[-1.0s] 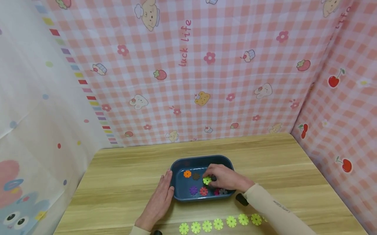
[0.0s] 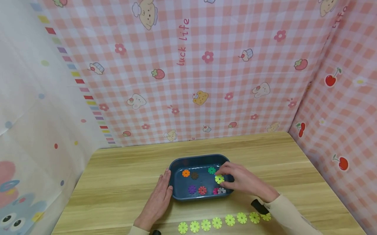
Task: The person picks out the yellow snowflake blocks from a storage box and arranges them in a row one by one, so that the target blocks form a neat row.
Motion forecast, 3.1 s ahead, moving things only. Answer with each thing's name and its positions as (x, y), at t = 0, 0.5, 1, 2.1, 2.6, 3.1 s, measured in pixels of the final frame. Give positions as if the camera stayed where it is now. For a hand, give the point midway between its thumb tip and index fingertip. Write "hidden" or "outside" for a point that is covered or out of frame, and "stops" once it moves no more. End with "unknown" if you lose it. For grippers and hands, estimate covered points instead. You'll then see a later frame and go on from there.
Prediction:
yellow snowflake block: (219, 179) (232, 182) (244, 185) (275, 197) (284, 203) (288, 209)
right hand: (215, 178) (227, 180) (240, 183) (269, 195) (277, 200) (281, 207)

